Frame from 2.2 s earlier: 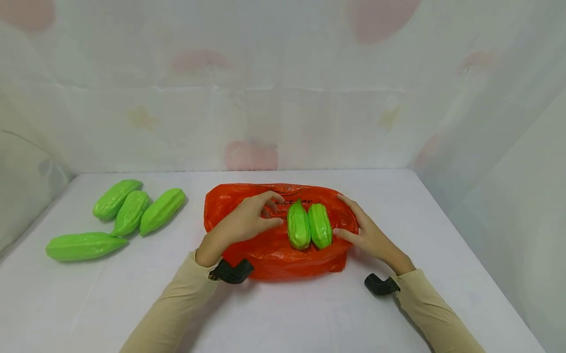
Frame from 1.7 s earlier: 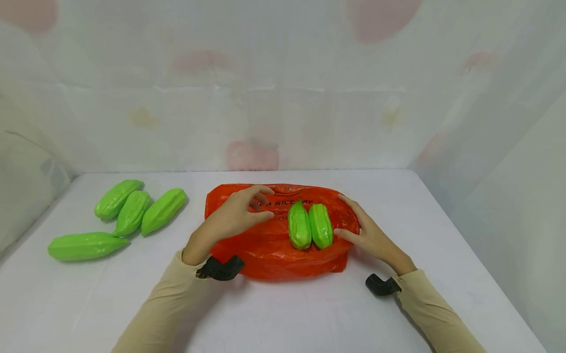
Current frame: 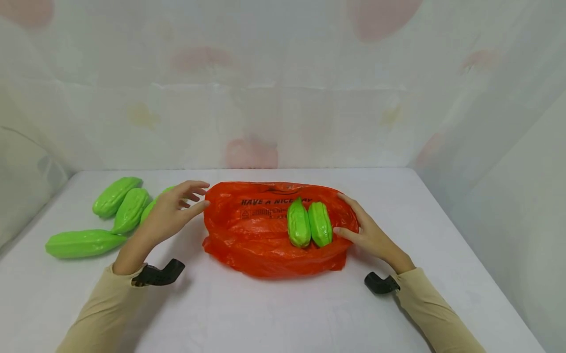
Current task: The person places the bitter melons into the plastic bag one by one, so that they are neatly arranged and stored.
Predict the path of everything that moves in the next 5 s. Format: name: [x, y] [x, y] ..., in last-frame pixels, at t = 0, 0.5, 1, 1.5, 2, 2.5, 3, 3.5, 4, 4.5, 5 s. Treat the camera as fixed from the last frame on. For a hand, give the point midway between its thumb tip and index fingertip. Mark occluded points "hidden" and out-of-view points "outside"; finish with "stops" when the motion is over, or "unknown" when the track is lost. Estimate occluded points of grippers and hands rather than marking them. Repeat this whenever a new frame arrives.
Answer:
green bitter melon: [152, 206] [152, 206] [152, 206] [152, 206] [171, 203] [174, 206] [179, 210] [179, 213] [179, 210] [182, 206] [185, 202]
left hand: [201, 195] [185, 191] [171, 192] [168, 197] [168, 201] [168, 204] [176, 205] [181, 203] [180, 198] [182, 193] [184, 188]

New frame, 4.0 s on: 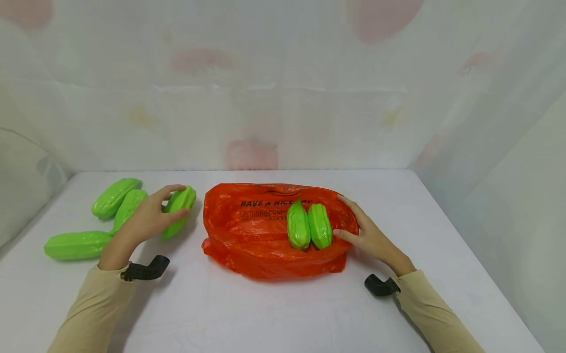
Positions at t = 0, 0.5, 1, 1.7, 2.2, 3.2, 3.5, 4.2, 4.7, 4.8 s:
green bitter melon: [179, 211] [181, 207] [184, 203] [193, 203] [205, 206] [223, 206] [236, 205] [256, 203] [266, 209] [268, 210]
left hand: [180, 199] [182, 194] [184, 189] [193, 188] [205, 191] [223, 192] [235, 191] [255, 191] [266, 200] [267, 201]

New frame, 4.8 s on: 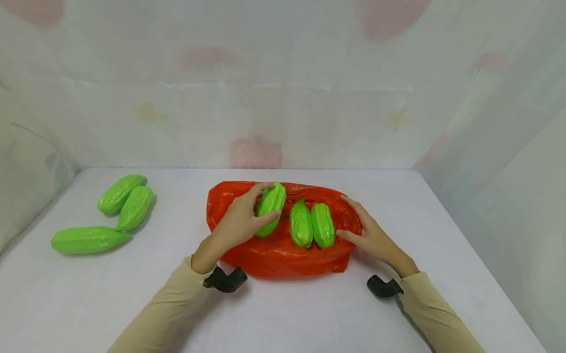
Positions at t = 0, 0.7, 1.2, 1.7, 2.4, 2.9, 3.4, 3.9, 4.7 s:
green bitter melon: [271, 209] [275, 217] [279, 223] stops
left hand: [270, 200] [274, 209] [274, 213] [273, 218] [262, 206] [256, 200] [243, 190] [227, 182] [212, 182]

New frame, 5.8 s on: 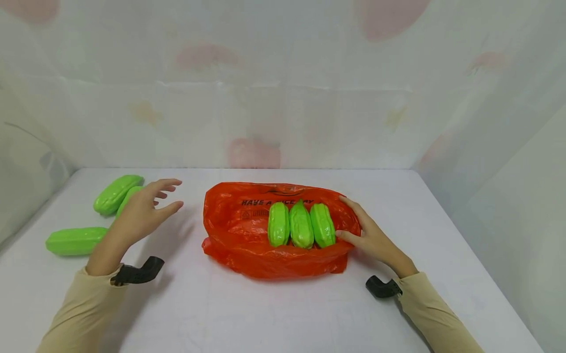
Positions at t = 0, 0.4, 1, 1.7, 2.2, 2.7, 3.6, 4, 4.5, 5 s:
green bitter melon: [129, 199] [129, 199] [129, 199] [136, 206] [135, 207] [143, 206] [152, 205] [157, 204] [162, 201] [170, 199]
left hand: [173, 194] [164, 194] [148, 193] [137, 197] [136, 201] [138, 203] [152, 204] [158, 201] [164, 196] [170, 193]

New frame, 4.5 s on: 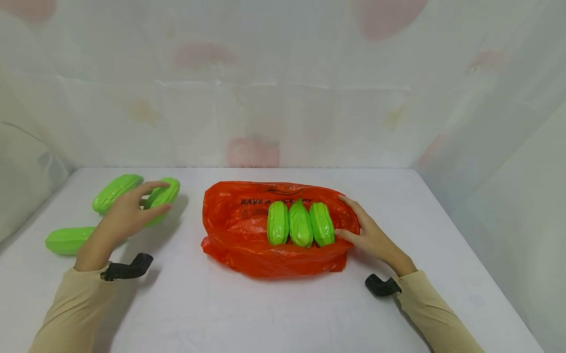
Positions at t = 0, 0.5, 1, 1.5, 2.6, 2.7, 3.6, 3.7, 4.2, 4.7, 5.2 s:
green bitter melon: [161, 201] [169, 199] [175, 195] [180, 191] [212, 199] [215, 199] [251, 203] [253, 205] [257, 213] [256, 216] [257, 220]
left hand: [163, 196] [169, 193] [174, 188] [181, 184] [212, 193] [215, 193] [253, 202] [255, 204] [260, 211] [258, 213] [254, 213]

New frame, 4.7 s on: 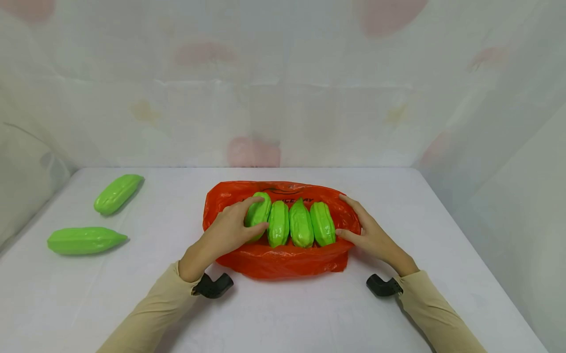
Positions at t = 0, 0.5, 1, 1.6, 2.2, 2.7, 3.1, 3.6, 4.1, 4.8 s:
left hand: [259, 212] [255, 213] [258, 218] [254, 217] [249, 211] [242, 204] [232, 201] [214, 202] [196, 204] [169, 210]

